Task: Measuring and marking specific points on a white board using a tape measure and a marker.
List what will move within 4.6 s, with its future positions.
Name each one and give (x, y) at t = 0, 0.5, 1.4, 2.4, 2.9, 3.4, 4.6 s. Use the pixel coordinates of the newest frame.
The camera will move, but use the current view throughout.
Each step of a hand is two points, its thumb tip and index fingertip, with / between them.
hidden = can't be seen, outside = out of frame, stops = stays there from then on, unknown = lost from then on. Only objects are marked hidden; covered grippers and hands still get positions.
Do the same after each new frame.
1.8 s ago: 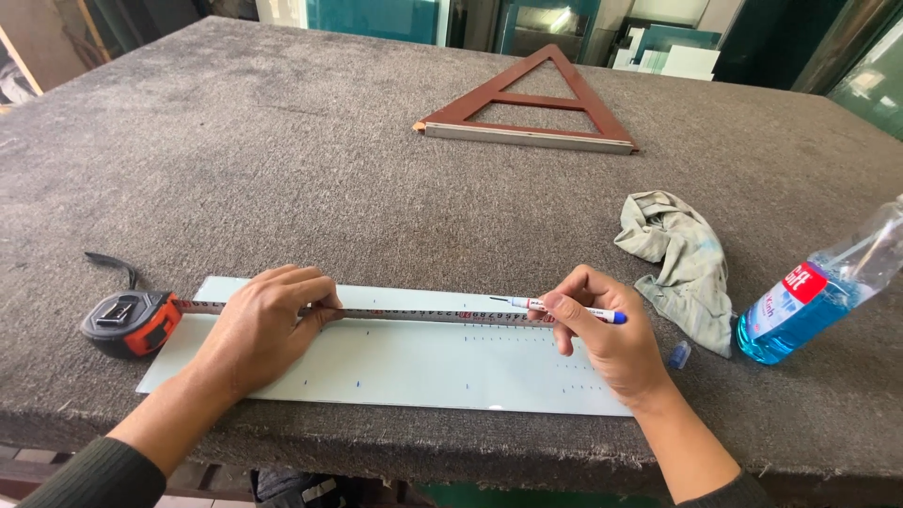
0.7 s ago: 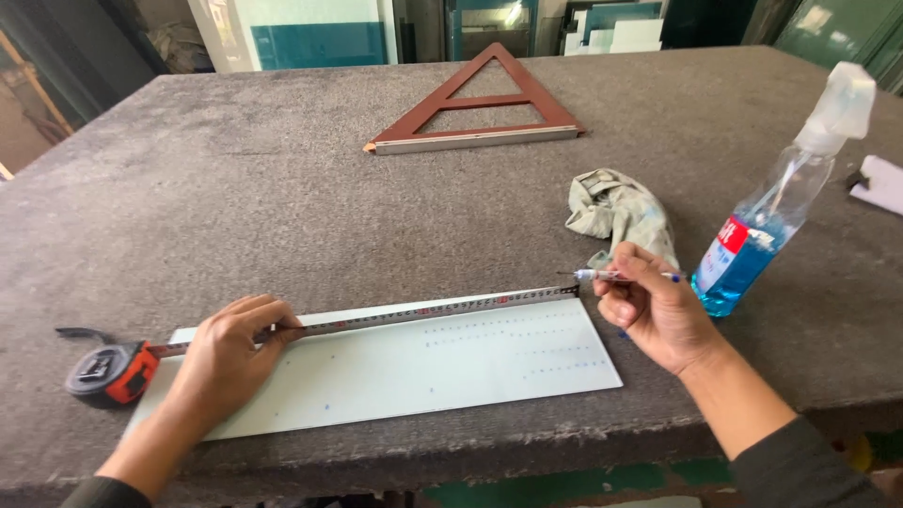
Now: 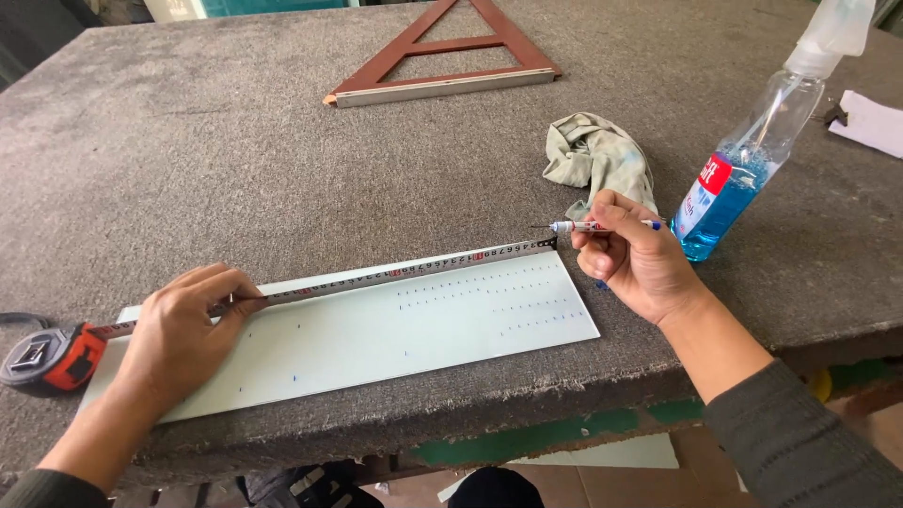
black and orange tape measure: (54, 360) (72, 356) (75, 354) (62, 357) (74, 351) (78, 352) (70, 353)
white marker with blue end: (602, 226) (600, 225) (598, 230) (534, 248) stops
right hand: (590, 214)/(607, 227) (589, 214)/(606, 228) (587, 216)/(602, 230) (512, 244)/(526, 255) (516, 243)/(540, 260) stops

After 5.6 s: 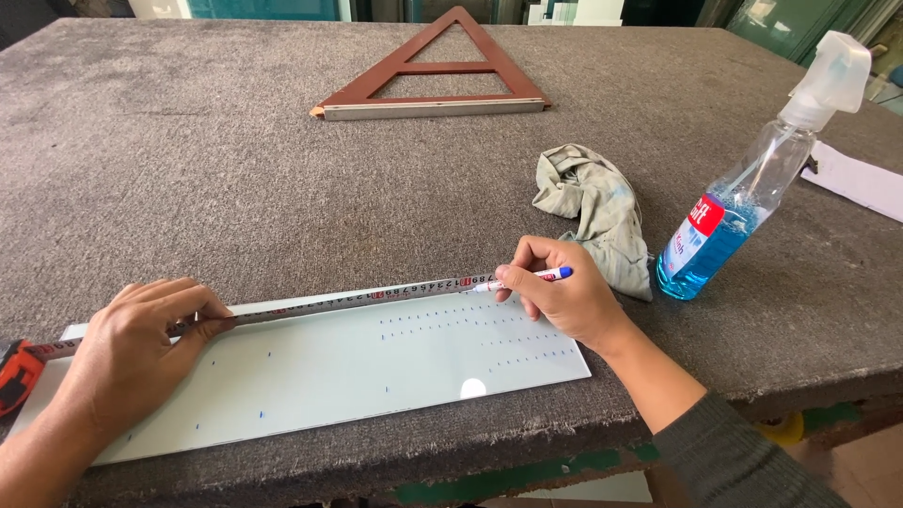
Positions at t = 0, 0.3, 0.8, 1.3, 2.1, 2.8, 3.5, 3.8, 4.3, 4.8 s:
black and orange tape measure: (14, 378) (10, 379) (4, 380) outside outside outside outside outside outside outside

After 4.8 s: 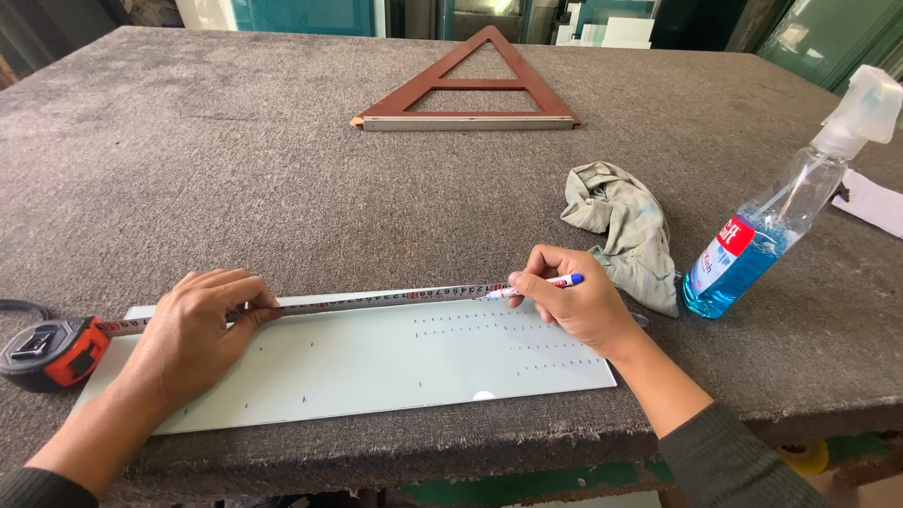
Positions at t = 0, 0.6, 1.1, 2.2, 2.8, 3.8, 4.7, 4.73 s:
right hand: (511, 279)/(535, 295) (510, 279)/(533, 297) (517, 271)/(536, 289) (502, 286)/(520, 299) (514, 269)/(528, 283) (492, 284)/(513, 299) stops

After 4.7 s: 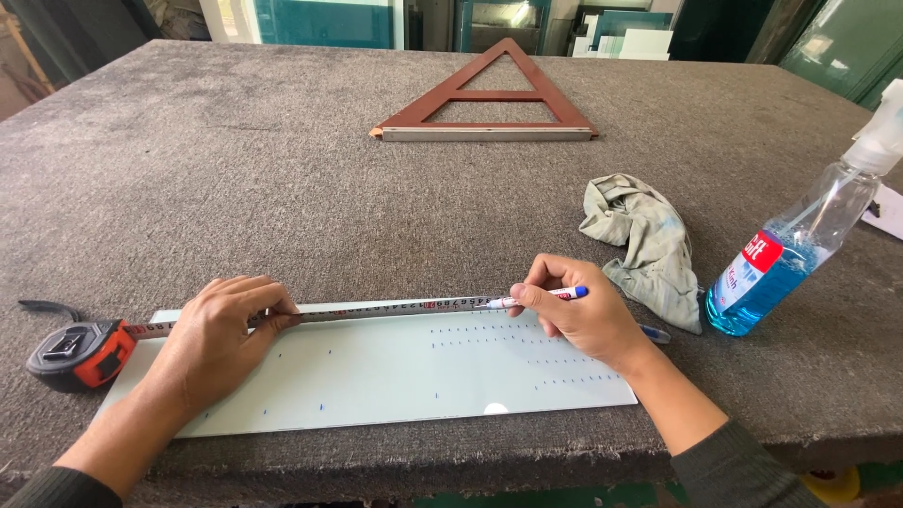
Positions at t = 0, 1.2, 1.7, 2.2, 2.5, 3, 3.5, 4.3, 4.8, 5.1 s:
black and orange tape measure: (82, 354) (79, 353) (89, 356) (59, 354) (26, 354) (68, 359) stops
white marker with blue end: (538, 298) (526, 303) (525, 294) (524, 285) (524, 281) (529, 289) (516, 304) (514, 305) (513, 304) (509, 297)
left hand: (290, 318)/(289, 322) (294, 316)/(284, 322) (294, 309)/(281, 320) (275, 308)/(267, 318) (266, 318)/(258, 323) (293, 317)/(278, 326) (291, 317)/(279, 325) stops
right hand: (512, 290)/(530, 306) (503, 298)/(511, 304) unknown

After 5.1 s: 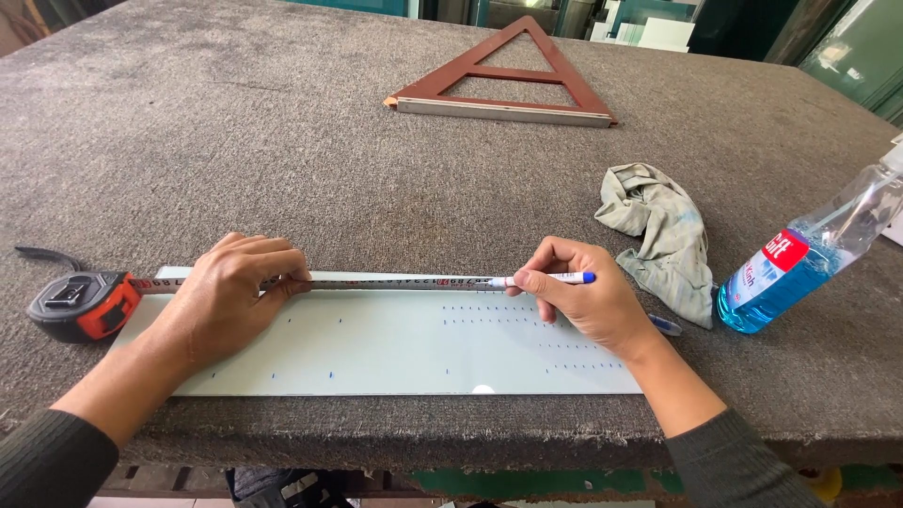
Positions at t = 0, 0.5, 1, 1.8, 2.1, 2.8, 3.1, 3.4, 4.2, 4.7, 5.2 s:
white marker with blue end: (540, 279) (533, 286) (533, 285) (531, 284) (525, 286) (525, 286) (531, 283) (544, 274) (527, 282) (521, 289) (517, 289)
left hand: (303, 282)/(298, 290) (304, 282)/(298, 291) (312, 283)/(298, 289) (310, 281)/(301, 287) (311, 283)/(300, 287) (313, 283)/(300, 289) (313, 283)/(302, 292) (293, 267)/(279, 288) (308, 281)/(290, 295) (313, 280)/(303, 295) (317, 286)/(298, 293)
right hand: (517, 276)/(525, 288) (509, 284)/(515, 294) (506, 286)/(512, 287) (501, 283)/(507, 283) (498, 290)/(505, 287) (497, 290)/(504, 287) (502, 285)/(510, 283) (522, 282)/(523, 283) (510, 283)/(520, 289) (504, 294)/(505, 291) (503, 294)/(503, 290)

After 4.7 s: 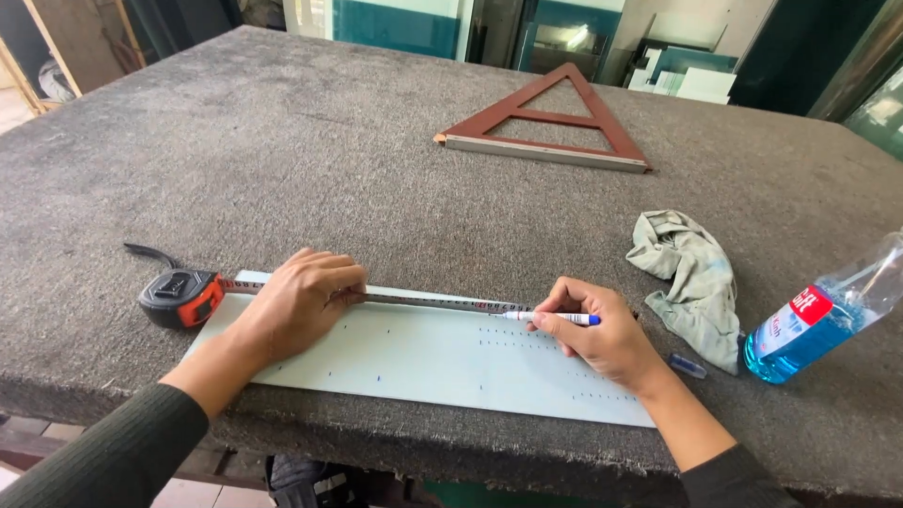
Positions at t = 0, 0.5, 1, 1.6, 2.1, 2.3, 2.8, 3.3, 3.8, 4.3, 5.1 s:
black and orange tape measure: (181, 298) (181, 298) (181, 297) (181, 298) (181, 298) (180, 298) (180, 297) (181, 298) (179, 309) (158, 332) (160, 331)
white marker with blue end: (550, 317) (546, 317) (547, 317) (543, 310) (539, 315) (539, 316) (538, 314) (631, 305) (715, 344) (708, 344) (665, 363)
left hand: (364, 293)/(354, 306) (368, 299)/(351, 304) (368, 297)/(353, 302) (367, 297)/(354, 303) (367, 296)/(355, 302) (368, 296)/(354, 303) (368, 296)/(354, 302) (365, 296)/(351, 300) (351, 301)/(357, 303) (326, 336)/(326, 337) (340, 338)/(339, 336)
right hand: (535, 321)/(536, 318) (533, 321)/(533, 317) (533, 322)/(533, 318) (527, 314)/(527, 310) (524, 321)/(526, 316) (524, 321)/(526, 316) (524, 321)/(527, 315) (626, 298)/(628, 301) (715, 340)/(723, 346) (708, 341)/(717, 348) (654, 358)/(660, 365)

